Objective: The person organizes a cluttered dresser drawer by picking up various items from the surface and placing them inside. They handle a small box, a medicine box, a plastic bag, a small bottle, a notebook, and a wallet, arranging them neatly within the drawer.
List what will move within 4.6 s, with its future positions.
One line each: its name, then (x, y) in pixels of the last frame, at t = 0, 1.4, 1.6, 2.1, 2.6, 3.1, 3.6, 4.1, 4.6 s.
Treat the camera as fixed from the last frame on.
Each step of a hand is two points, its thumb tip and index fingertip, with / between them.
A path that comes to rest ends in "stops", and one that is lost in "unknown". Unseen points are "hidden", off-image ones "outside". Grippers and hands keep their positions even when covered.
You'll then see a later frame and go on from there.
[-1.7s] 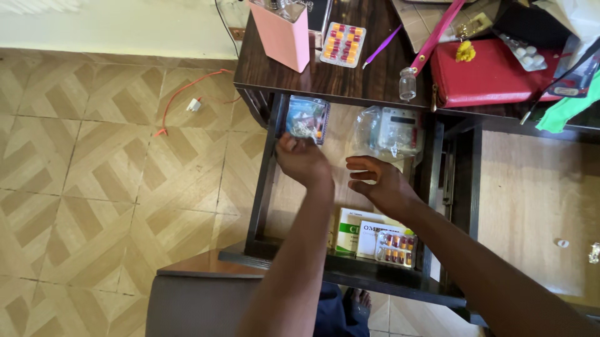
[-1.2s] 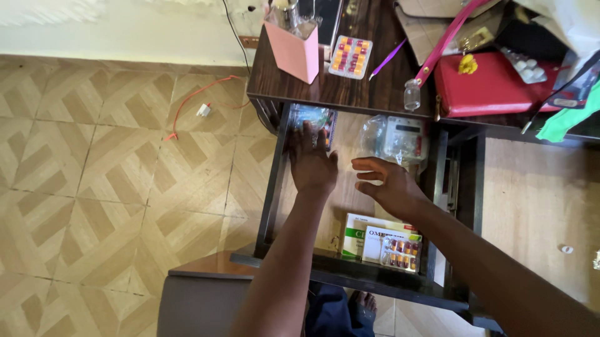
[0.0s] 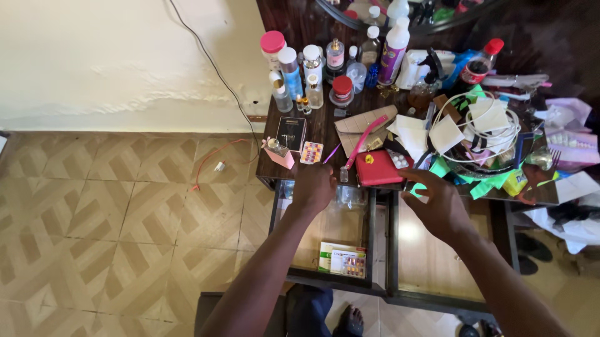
blister pack of red and yellow capsules: (312, 153) (325, 172) (344, 197) (357, 246) (343, 248) (345, 249) (352, 260) stops
left hand: (334, 180)/(328, 177) (318, 176)/(314, 169) (330, 195)/(333, 188) (346, 239)/(348, 227) (333, 243)/(336, 235) (334, 246)/(339, 238) (350, 248)/(348, 218) (331, 199)/(331, 180) (272, 149)/(279, 114)
right hand: (403, 193)/(402, 168) (355, 194)/(357, 178) (365, 203)/(363, 199) (371, 245)/(379, 232) (374, 261)/(386, 249) (381, 271)/(391, 257) (391, 264)/(403, 242) (383, 210)/(392, 187) (353, 165)/(361, 143)

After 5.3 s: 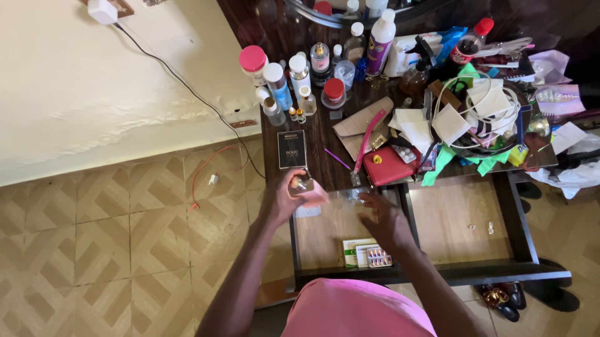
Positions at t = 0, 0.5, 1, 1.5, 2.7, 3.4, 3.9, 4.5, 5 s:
pink perfume bottle: (310, 193) (351, 228) (356, 259) (328, 266) (320, 269) (320, 252) (322, 253) (321, 240) (320, 242)
left hand: (306, 200)/(302, 173) (357, 235)/(330, 212) (356, 264)/(344, 252) (322, 270)/(323, 263) (316, 275)/(316, 266) (313, 251)/(319, 241) (314, 245)/(322, 230) (325, 245)/(315, 232) (322, 249)/(309, 236)
right hand: (361, 218)/(362, 194) (355, 248)/(364, 230) (370, 267)/(374, 246) (383, 292)/(385, 271) (382, 295)/(382, 276) (382, 294)/(381, 276) (383, 291)/(383, 274) (381, 283)/(381, 267) (378, 276)/(378, 261)

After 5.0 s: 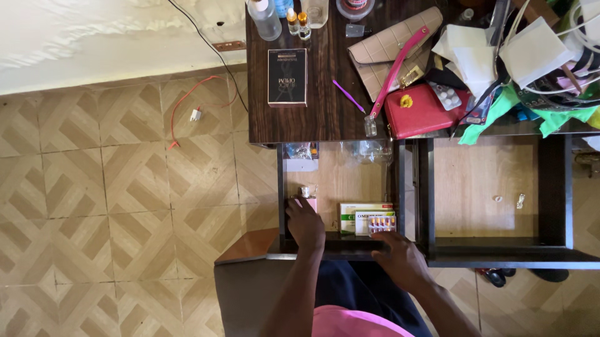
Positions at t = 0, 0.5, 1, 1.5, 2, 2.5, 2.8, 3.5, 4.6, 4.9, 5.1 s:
pink perfume bottle: (308, 204) (309, 206) (304, 206) (306, 207) (333, 184) (338, 161) (336, 156) (329, 144) (341, 148) stops
left hand: (309, 213)/(295, 196) (308, 218)/(291, 199) (311, 218)/(289, 196) (307, 222)/(297, 195) (341, 196)/(319, 176) (347, 170)/(326, 154) (350, 176)/(330, 152) (342, 163)/(325, 144) (398, 164)/(387, 144) (345, 133)/(334, 127) (314, 95)/(280, 79)
right hand: (374, 255)/(375, 235) (377, 252)/(377, 231) (378, 251)/(378, 232) (374, 249)/(374, 229) (381, 223)/(381, 201) (367, 185)/(360, 163) (362, 170)/(355, 152) (354, 172)/(351, 153) (509, 151)/(502, 122) (500, 136)/(500, 108) (472, 127)/(469, 99)

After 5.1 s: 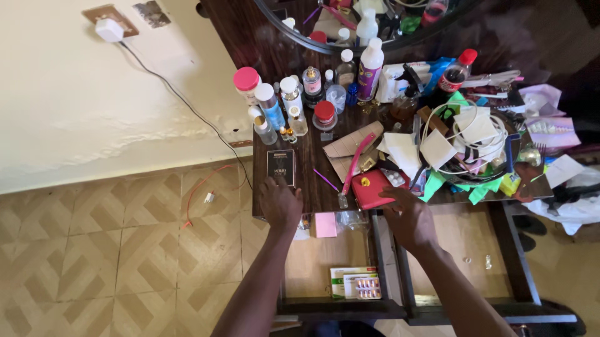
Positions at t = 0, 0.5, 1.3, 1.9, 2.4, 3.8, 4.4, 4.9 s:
black perfume box: (280, 166) (281, 169) (345, 252) (341, 273) (346, 248) (355, 246) stops
left hand: (299, 190)/(278, 181) (296, 183)/(260, 163) (357, 273)/(325, 245) (328, 280)/(317, 271) (336, 244)/(329, 240) (361, 263)/(357, 254) (354, 239)/(349, 224) (329, 161)/(327, 153)
right hand: (388, 208)/(384, 193) (365, 210)/(363, 196) (349, 260)/(352, 248) (370, 299)/(372, 283) (385, 291)/(387, 275) (398, 277)/(398, 255) (414, 239)/(415, 214) (398, 214)/(403, 192)

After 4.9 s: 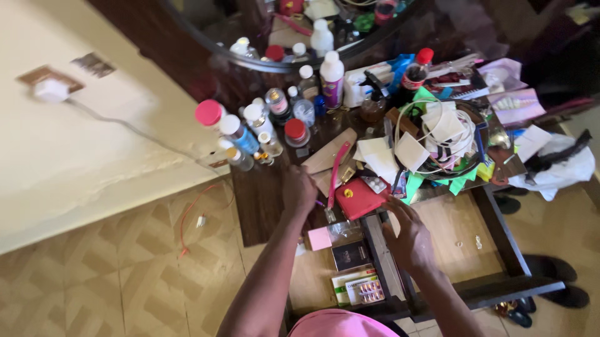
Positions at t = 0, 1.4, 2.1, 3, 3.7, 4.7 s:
small gray translucent cap: (303, 152) (412, 184) hidden hidden hidden hidden
pink strap: (336, 170) (336, 170) (336, 170) (336, 170) (336, 170) (319, 172)
left hand: (310, 177)/(306, 169) (416, 193)/(412, 190) (529, 181)/(520, 176) (465, 196)/(462, 190) (318, 203)/(317, 201) (321, 181)/(319, 178)
right hand: (385, 226)/(386, 204) (413, 204)/(419, 193) (531, 180)/(533, 179) (543, 166)/(540, 156) (382, 210)/(381, 200) (361, 224)/(361, 211)

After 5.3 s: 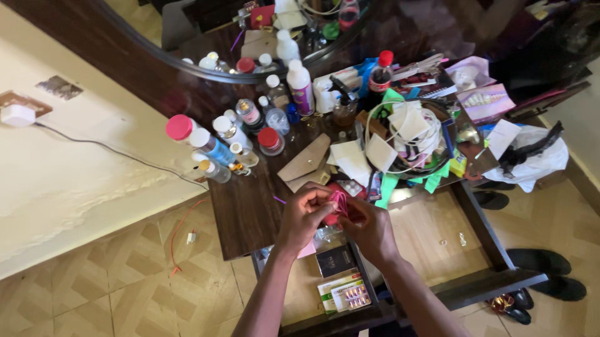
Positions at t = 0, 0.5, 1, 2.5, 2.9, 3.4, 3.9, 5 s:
pink strap: (338, 202) (384, 199) (393, 193) (300, 273) (279, 241) (273, 222) (269, 224) (266, 230)
left hand: (334, 206)/(334, 198) (386, 194)/(381, 185) (388, 191)/(383, 186) (301, 279)/(299, 272) (276, 244)/(277, 242) (270, 226)/(271, 220) (269, 226)/(273, 220) (283, 226)/(273, 228)
right hand: (340, 220)/(344, 200) (389, 215)/(388, 201) (402, 207)/(398, 193) (330, 292)/(330, 274) (326, 283)/(323, 271) (310, 272)/(307, 261) stops

